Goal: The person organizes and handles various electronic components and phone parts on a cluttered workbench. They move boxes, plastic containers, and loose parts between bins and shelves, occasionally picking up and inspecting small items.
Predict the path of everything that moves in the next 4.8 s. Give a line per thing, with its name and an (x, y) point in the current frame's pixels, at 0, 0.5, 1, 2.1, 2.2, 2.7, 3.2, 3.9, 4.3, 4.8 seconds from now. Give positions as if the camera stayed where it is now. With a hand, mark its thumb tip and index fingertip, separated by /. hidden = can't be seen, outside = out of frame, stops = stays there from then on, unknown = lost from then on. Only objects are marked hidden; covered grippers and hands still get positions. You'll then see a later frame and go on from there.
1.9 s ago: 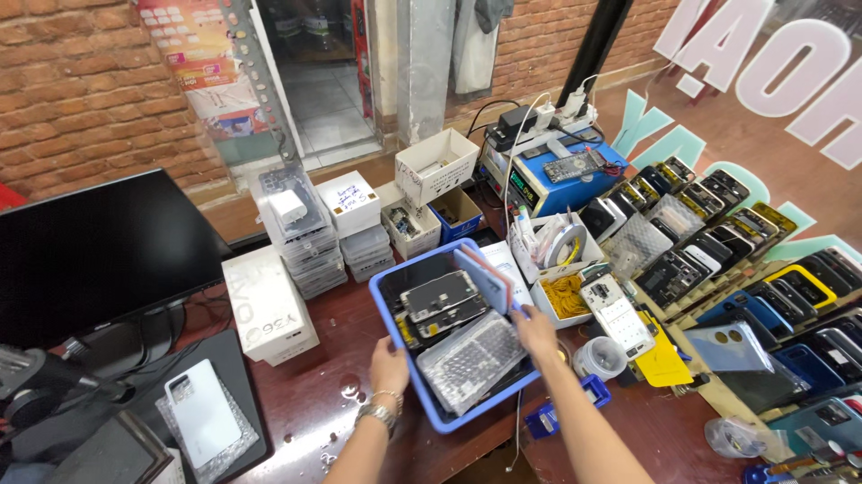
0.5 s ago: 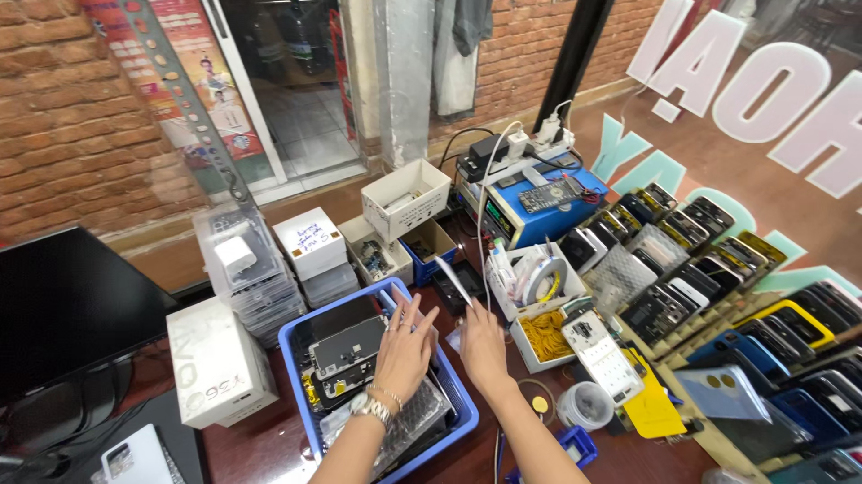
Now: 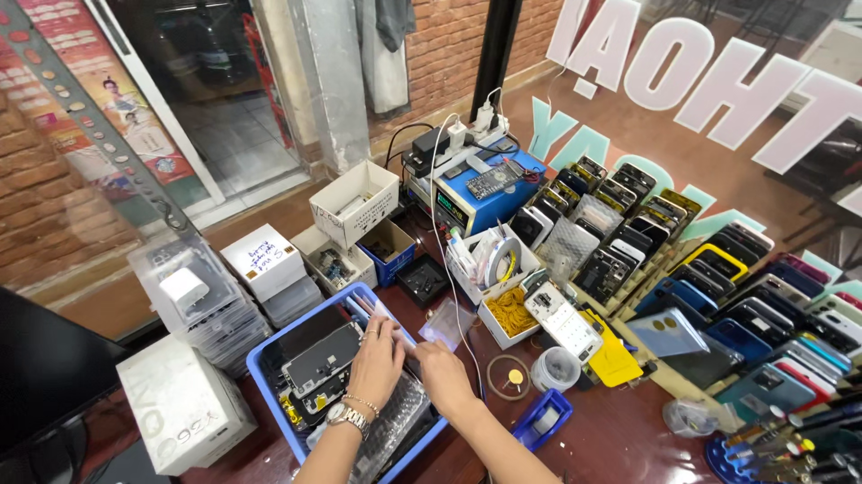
small clear plastic bag: (447, 324) (447, 324) (477, 268) hidden hidden hidden hidden hidden hidden hidden
white opened phone body: (563, 320) (563, 320) (563, 320) (563, 320) (563, 320) (563, 321) (580, 318) (541, 317) stops
black phone midframe with orange coil: hidden hidden hidden hidden hidden hidden hidden (607, 291) (616, 294) (636, 304)
left hand: (400, 343)/(394, 329) (430, 337)/(431, 335) (427, 323)/(428, 320) (457, 329)/(458, 324) (497, 328)/(494, 325) (537, 338)/(533, 346) (541, 320)/(538, 321) (540, 297)/(554, 296) (534, 297)/(552, 301) (525, 308)/(526, 306)
right hand: (425, 363)/(413, 352) (475, 329)/(476, 323) (462, 312)/(467, 297) (465, 328)/(471, 312) (507, 324)/(513, 312) (578, 323)/(588, 301) (579, 314)/(579, 306) (604, 299)/(592, 293) (623, 304)/(610, 297) (633, 312)/(617, 303)

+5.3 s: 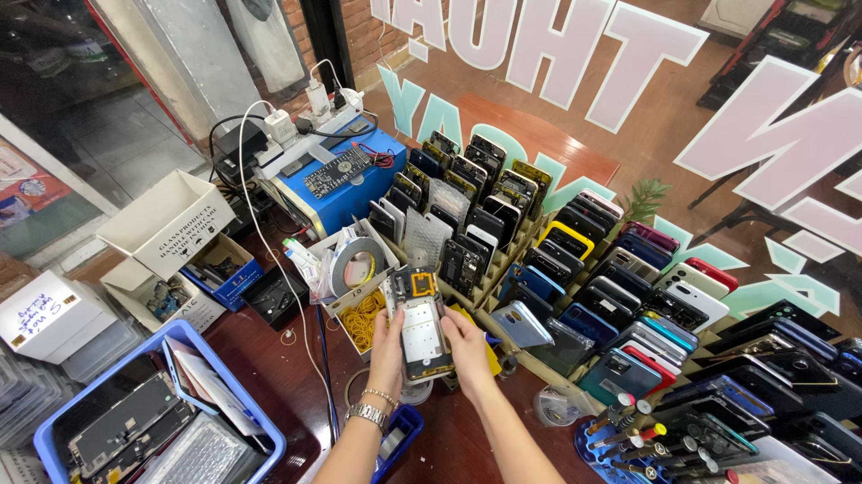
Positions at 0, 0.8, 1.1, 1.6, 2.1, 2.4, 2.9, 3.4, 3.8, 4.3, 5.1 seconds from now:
black phone midframe with orange coil: (418, 309) (422, 319) (417, 318) (401, 296) stops
yellow phone-shaped sheet: (490, 358) (490, 358) (459, 341) (449, 322) stops
left hand: (398, 313)/(406, 312) (403, 329)/(397, 324) (405, 332)/(394, 329) (424, 324)/(427, 316) (444, 370)/(453, 369) (469, 412)/(478, 410) outside outside outside outside outside
right hand: (444, 320)/(437, 308) (452, 326)/(445, 316) (449, 331)/(443, 314) (446, 329)/(454, 309) (449, 382)/(458, 367) (480, 432)/(494, 414) outside outside outside outside outside

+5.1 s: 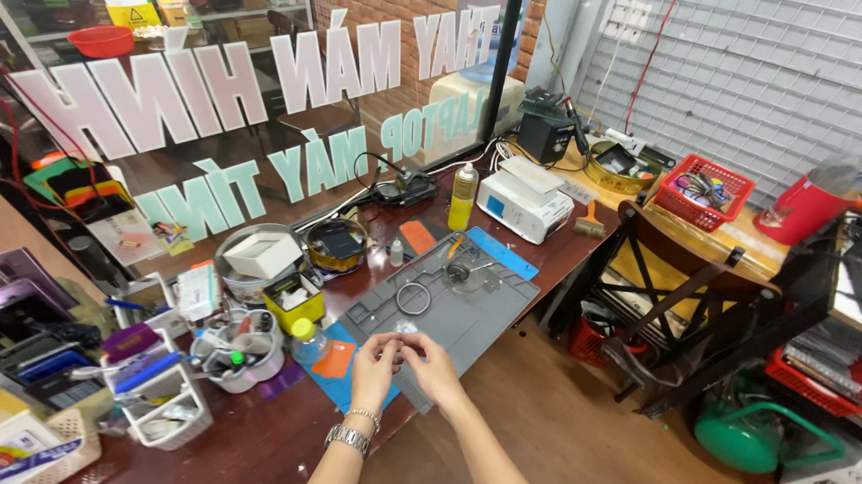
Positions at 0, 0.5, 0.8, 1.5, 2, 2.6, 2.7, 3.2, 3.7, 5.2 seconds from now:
clear round dish of screws: (461, 274) (461, 274) (461, 274) (461, 274) (463, 287) (473, 292) (474, 292) (415, 310) (310, 397) (238, 429)
left hand: (394, 340)/(400, 336) (448, 337)/(452, 333) (451, 328)/(454, 326) (459, 292)/(456, 291) (453, 277)/(449, 278) (463, 295)/(451, 296) (462, 298)/(450, 296) (395, 319)/(385, 323) (282, 417)/(276, 420) outside
right hand: (403, 346)/(400, 336) (463, 337)/(459, 328) (467, 327)/(462, 322) (473, 274)/(469, 271) (487, 268)/(488, 264) (487, 274)/(480, 269) (487, 273)/(478, 269) (430, 294)/(420, 291) (335, 384)/(325, 376) outside

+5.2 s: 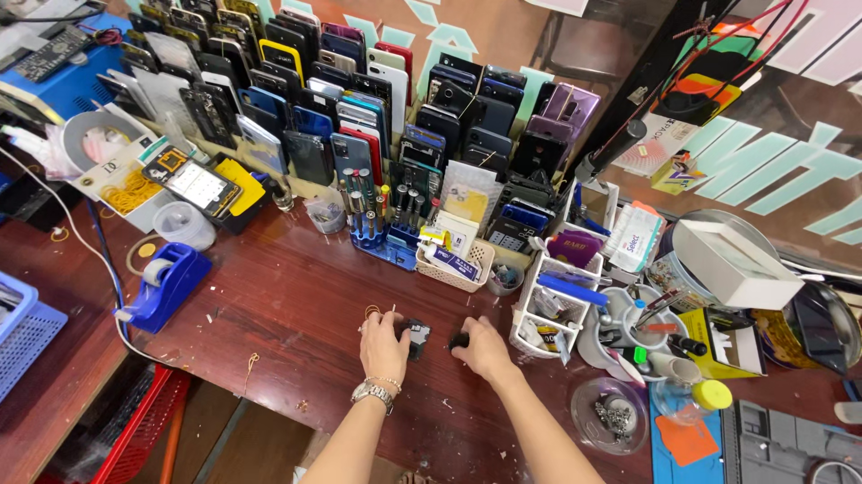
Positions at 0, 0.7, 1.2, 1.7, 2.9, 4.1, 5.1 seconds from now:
black and silver phone cover plate: (415, 336) (412, 340) (412, 344) (412, 350) outside hidden hidden
small black phone cover plate: (459, 342) (436, 337) (430, 342) (433, 345) outside hidden hidden
thin white strip: (393, 309) (402, 319) hidden hidden outside hidden hidden
left hand: (407, 330)/(398, 318) (400, 326)/(393, 325) (410, 338)/(407, 325) (402, 343)/(396, 342) outside unknown
right hand: (453, 356)/(464, 332) (426, 348)/(437, 328) (421, 358)/(438, 336) (426, 357)/(440, 339) (283, 462)/(269, 440) unknown

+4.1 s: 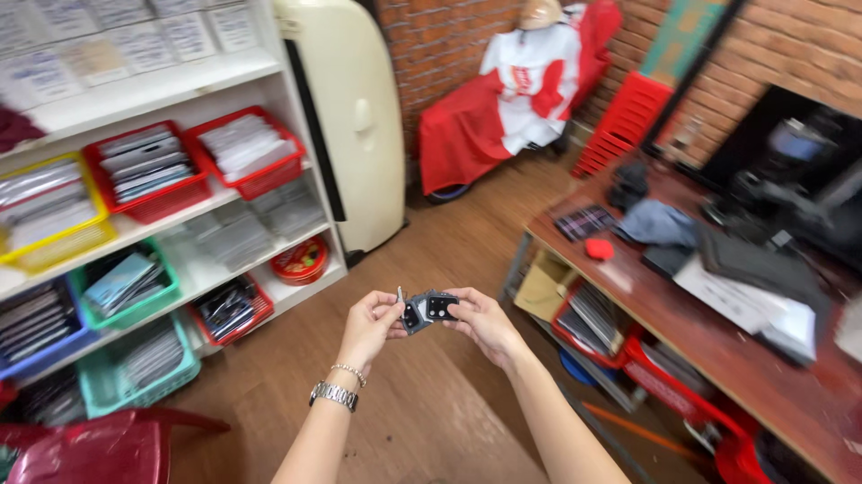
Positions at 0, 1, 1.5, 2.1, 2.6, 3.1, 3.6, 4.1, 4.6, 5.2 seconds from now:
black and silver phone cover plate: (416, 312) (9, 186) outside outside outside outside outside stops
small black phone cover plate: (440, 308) (47, 179) outside outside outside outside outside stops
thin white strip: (400, 296) (79, 241) outside outside outside outside outside outside outside outside
left hand: (401, 303)/(402, 301) (84, 247)/(85, 249) outside outside outside outside outside outside outside outside
right hand: (452, 304)/(444, 294) (148, 226)/(142, 224) outside outside outside outside outside outside outside outside

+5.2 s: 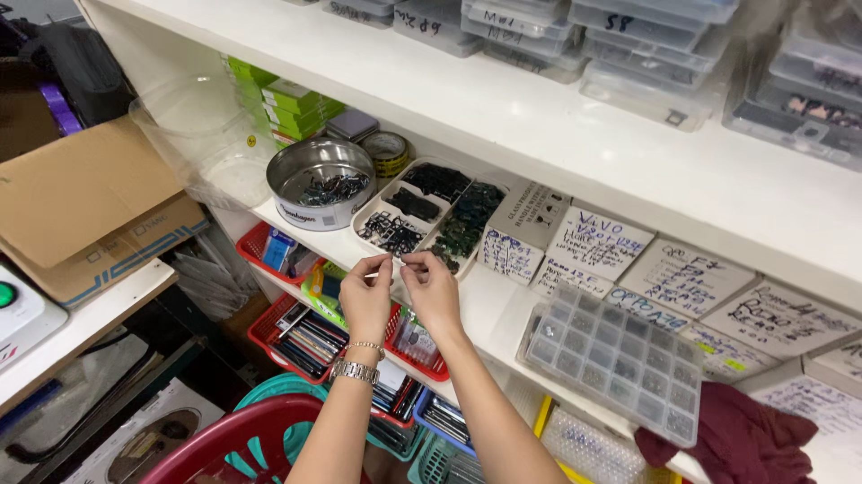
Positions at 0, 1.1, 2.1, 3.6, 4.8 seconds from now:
left hand: (387, 262)/(387, 259) (355, 305)/(357, 299) (766, 421)/(761, 412) unknown
right hand: (404, 267)/(405, 258) (374, 310)/(370, 299) (800, 456)/(797, 439) unknown

